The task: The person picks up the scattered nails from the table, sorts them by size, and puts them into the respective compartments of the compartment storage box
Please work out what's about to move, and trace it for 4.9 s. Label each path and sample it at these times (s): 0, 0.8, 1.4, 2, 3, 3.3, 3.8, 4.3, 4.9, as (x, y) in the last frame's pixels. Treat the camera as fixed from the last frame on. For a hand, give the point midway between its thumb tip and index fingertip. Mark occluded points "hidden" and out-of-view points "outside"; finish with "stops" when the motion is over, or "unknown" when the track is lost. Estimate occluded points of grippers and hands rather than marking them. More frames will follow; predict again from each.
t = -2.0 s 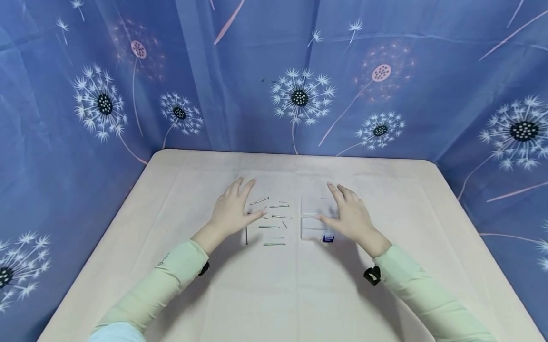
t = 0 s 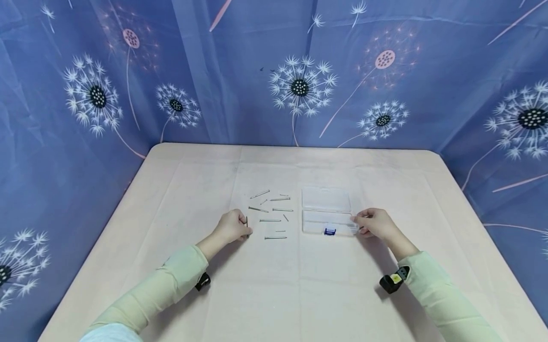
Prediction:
long metal nail: (247, 227) (245, 223) (247, 221) (249, 219) (271, 206) (278, 206) (296, 202) (311, 201) (319, 204)
left hand: (251, 228) (245, 230) (245, 230) (247, 228) (270, 215) (279, 213) (294, 208) (307, 204) (316, 206)

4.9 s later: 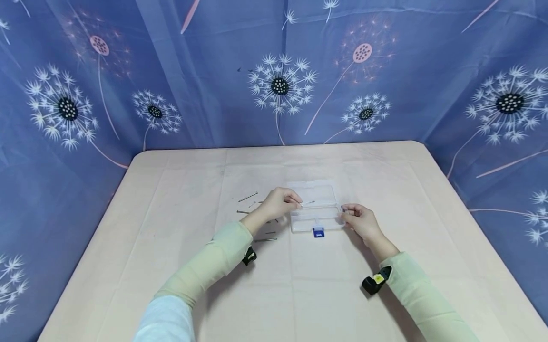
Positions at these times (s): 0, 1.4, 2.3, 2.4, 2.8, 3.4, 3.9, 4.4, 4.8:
long metal nail: (307, 203) (307, 216) stops
left hand: (303, 205) (298, 201) (261, 194) (258, 194) (251, 193) (248, 196) stops

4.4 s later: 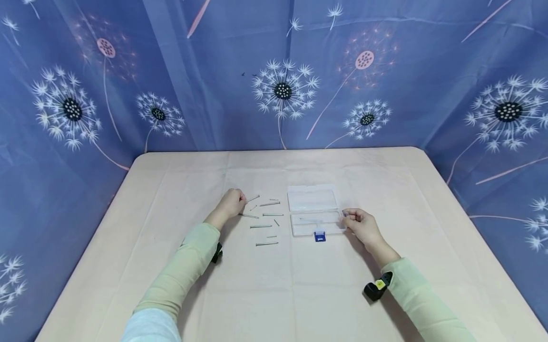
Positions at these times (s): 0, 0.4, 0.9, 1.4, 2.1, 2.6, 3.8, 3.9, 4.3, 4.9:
long metal nail: (252, 199) (251, 195) (246, 187) (251, 184) (273, 189) (287, 195) (310, 213) (313, 214) (310, 215) (309, 215)
left hand: (247, 202) (246, 198) (242, 192) (247, 188) (269, 192) (283, 198) (311, 210) (310, 209) (303, 210) (284, 220)

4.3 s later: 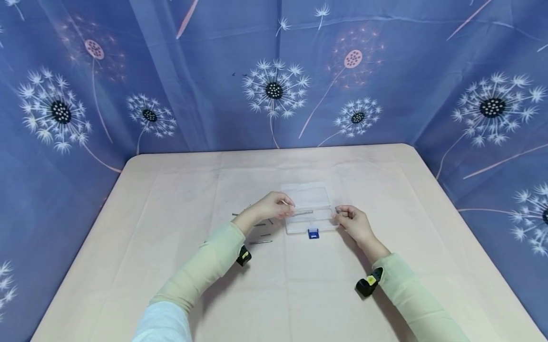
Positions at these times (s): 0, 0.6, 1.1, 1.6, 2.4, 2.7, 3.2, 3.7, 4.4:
long metal nail: (261, 242) (261, 242) (261, 242) (261, 242) (262, 243) (261, 245) (262, 246) (267, 231) (274, 220)
left hand: (296, 208) (277, 218) (266, 230) (257, 242) (254, 246) (254, 248) (255, 248) (262, 235) (274, 221)

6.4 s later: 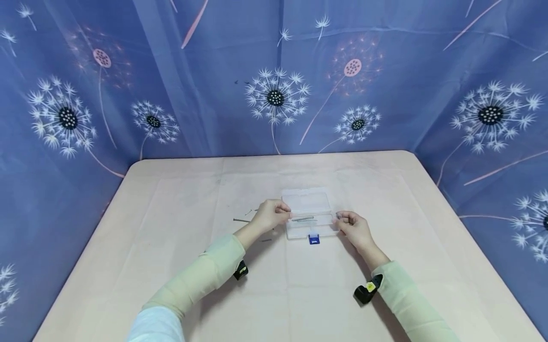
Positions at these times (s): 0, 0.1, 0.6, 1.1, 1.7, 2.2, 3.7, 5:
long metal nail: (257, 230) (257, 230) (257, 230) (257, 230) (257, 230) (257, 232) (264, 218) (301, 214)
left hand: (293, 214) (291, 214) (273, 220) (259, 224) (251, 232) (249, 234) (258, 221) (296, 214)

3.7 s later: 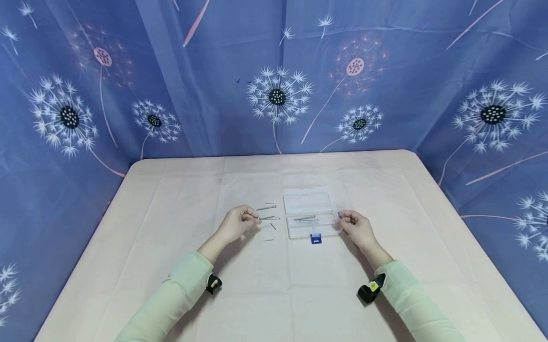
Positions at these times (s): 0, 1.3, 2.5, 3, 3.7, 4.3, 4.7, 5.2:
long metal nail: (266, 218) (303, 213) (304, 218) hidden hidden hidden hidden hidden
left hand: (260, 220) (298, 213) (278, 212) (260, 214) (246, 218) (240, 220) stops

